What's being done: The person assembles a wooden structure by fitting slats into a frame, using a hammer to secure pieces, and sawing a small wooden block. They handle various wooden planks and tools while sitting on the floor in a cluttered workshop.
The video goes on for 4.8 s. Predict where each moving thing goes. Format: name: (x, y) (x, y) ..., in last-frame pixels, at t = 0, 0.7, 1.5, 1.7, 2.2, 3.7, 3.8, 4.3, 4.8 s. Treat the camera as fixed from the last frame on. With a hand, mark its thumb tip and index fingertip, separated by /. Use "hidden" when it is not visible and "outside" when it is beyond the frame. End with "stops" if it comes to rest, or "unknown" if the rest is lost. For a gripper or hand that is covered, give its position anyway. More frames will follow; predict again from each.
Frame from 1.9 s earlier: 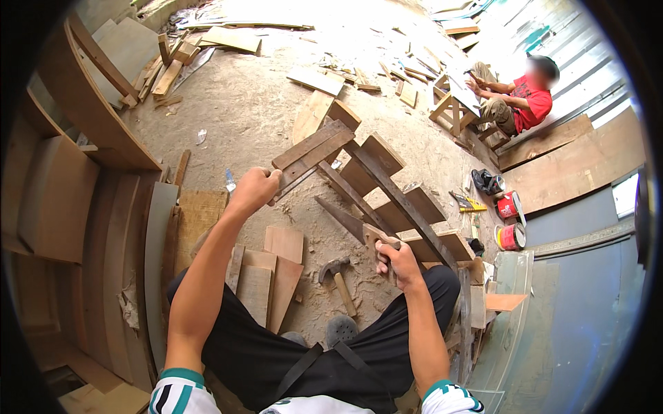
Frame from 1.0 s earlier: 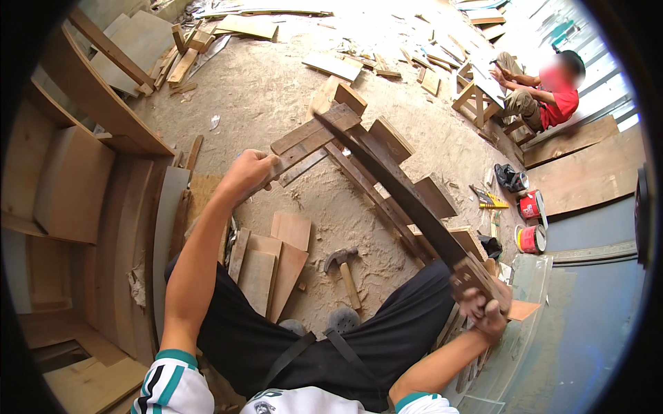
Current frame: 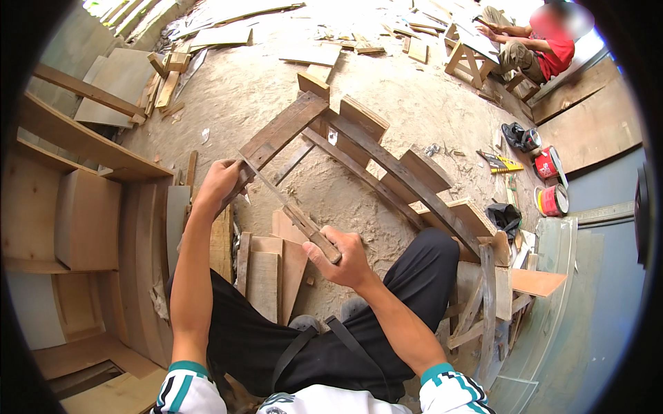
hand saw with wooden handle: (282, 200) (288, 203) (283, 193) (274, 185) (280, 192) (308, 162) (313, 158) (340, 138) (425, 130)
long brown wooden slat: (249, 168) (248, 169) (248, 174) (247, 175) (248, 176) (257, 172) (259, 172) (257, 192) (260, 184)
left hand: (243, 159)/(250, 172) (240, 158)/(247, 172) (244, 159)/(250, 174) (245, 161)/(249, 175) (247, 160)/(252, 175) (249, 165)/(257, 180) (249, 168)/(256, 184) (245, 178)/(260, 192) (253, 208)/(240, 189)
right hand: (307, 246)/(321, 249) (311, 246)/(323, 247) (315, 239)/(331, 248) (310, 232)/(324, 240) (313, 236)/(323, 241) (342, 223)/(350, 232) (345, 220)/(351, 229) (365, 214)/(364, 222) (419, 200)/(410, 212)

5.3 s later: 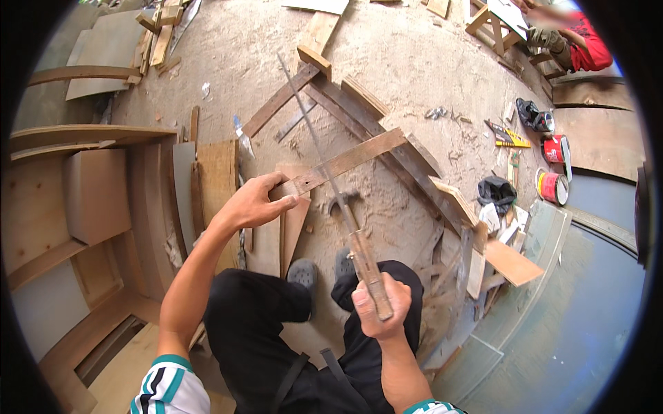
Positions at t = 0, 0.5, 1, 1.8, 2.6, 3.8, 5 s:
hand saw with wooden handle: (344, 210) (332, 316) (335, 353) outside outside (391, 401) (367, 361)
long brown wooden slat: (309, 181) (324, 249) (317, 278) (316, 384) outside (403, 397) (356, 371)
white concrete block: hidden hidden hidden outside hidden (342, 376) (330, 349)
left hand: (295, 200)/(286, 191) (294, 264)/(298, 276) (286, 292)/(288, 305) (293, 399)/(278, 395) outside (343, 381)/(341, 363) (334, 340)/(331, 325)
right hand: (352, 293)/(366, 297) (372, 413)/(391, 402) outside outside outside (406, 398)/(415, 389) (356, 375)/(362, 368)

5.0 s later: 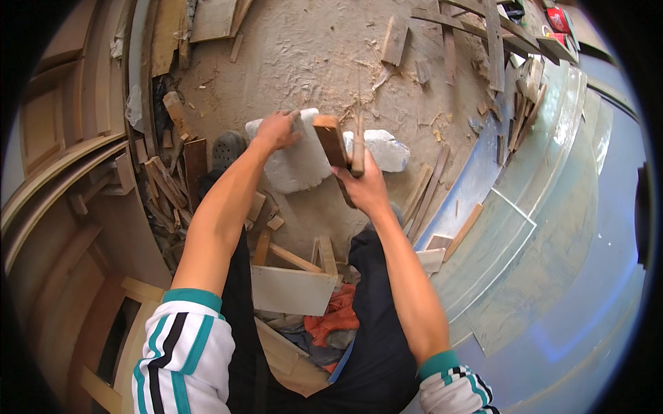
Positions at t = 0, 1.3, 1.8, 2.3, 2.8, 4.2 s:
hand saw with wooden handle: (358, 135) (388, 137) (400, 171) (402, 202) (440, 204) (427, 189)
long brown wooden slat: (337, 160) (357, 154) (360, 172) (343, 202) (333, 142) (349, 149)
white concrete block: (293, 153) (283, 139) (301, 145) stops
left hand: (300, 137)/(297, 111) (327, 144)/(324, 125) (352, 169)/(351, 168) (324, 194)/(331, 204) (328, 165)/(309, 136) (353, 161)/(354, 137)
right hand: (336, 168)/(348, 156) (388, 141)/(386, 135) (406, 169)/(404, 161) (400, 196)/(406, 195) (419, 199)/(427, 191) (397, 197)/(402, 194)

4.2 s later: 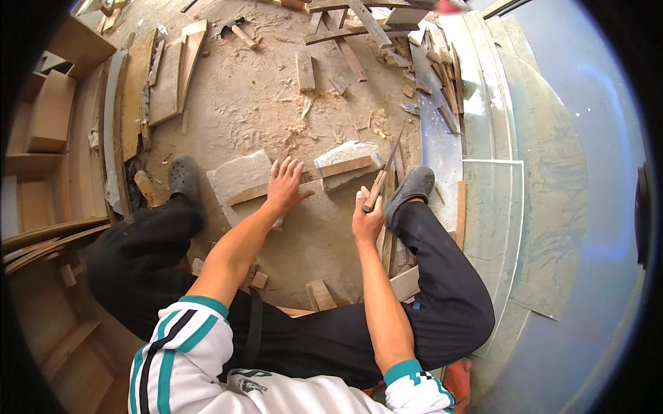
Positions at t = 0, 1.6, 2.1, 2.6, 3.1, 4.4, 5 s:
hand saw with wooden handle: (385, 171) (312, 192) (305, 208) (302, 203) (307, 221) (306, 216) (304, 222)
left hand: (311, 189)/(302, 164) (294, 180)/(288, 169) (291, 178)/(283, 177) (287, 176)/(284, 172) (293, 176)/(287, 176) (293, 174)/(286, 175) (286, 175)/(281, 174)
right hand: (359, 193)/(366, 191) (323, 228)/(321, 237) (312, 238)/(316, 248) (308, 235)/(314, 248) (317, 260)/(318, 268) (314, 249)/(317, 260) (314, 259)/(315, 269)

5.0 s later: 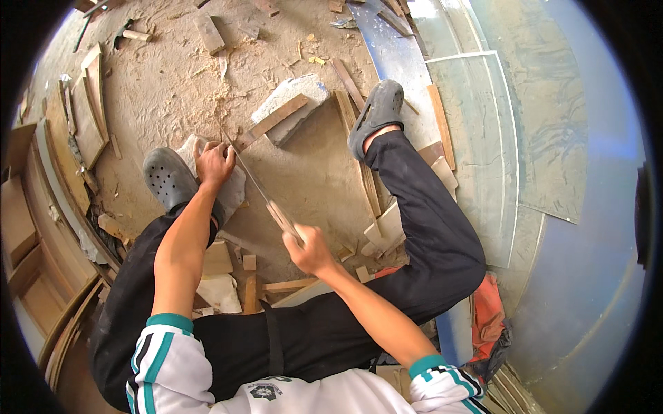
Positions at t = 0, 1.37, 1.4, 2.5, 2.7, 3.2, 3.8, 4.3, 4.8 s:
hand saw with wooden handle: (262, 194) (266, 180) (272, 187) (266, 180) (274, 188) (256, 168) (280, 198) (255, 166) (266, 180)
right hand: (286, 230)/(293, 239) (294, 220)/(301, 234) (300, 229)/(307, 242) (293, 215)/(302, 232) (299, 219)/(307, 236) (281, 202)/(292, 220) (301, 226)/(311, 245) (282, 204)/(293, 221) (291, 217)/(301, 233)

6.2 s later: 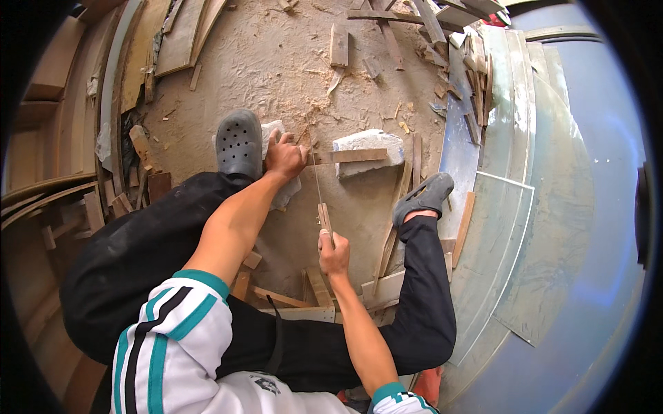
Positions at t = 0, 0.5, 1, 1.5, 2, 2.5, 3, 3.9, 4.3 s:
hand saw with wooden handle: (319, 195) (323, 222) (326, 235) (319, 181) (320, 200) (324, 235) (319, 186) (325, 218) (328, 234)
right hand: (326, 237)/(325, 256) (328, 255)/(325, 274) (332, 266)/(330, 282) (328, 225)/(326, 243) (328, 244)/(327, 261) (329, 262)/(327, 278) (325, 224)/(323, 244) (332, 256)/(330, 275) (334, 267)/(331, 286)

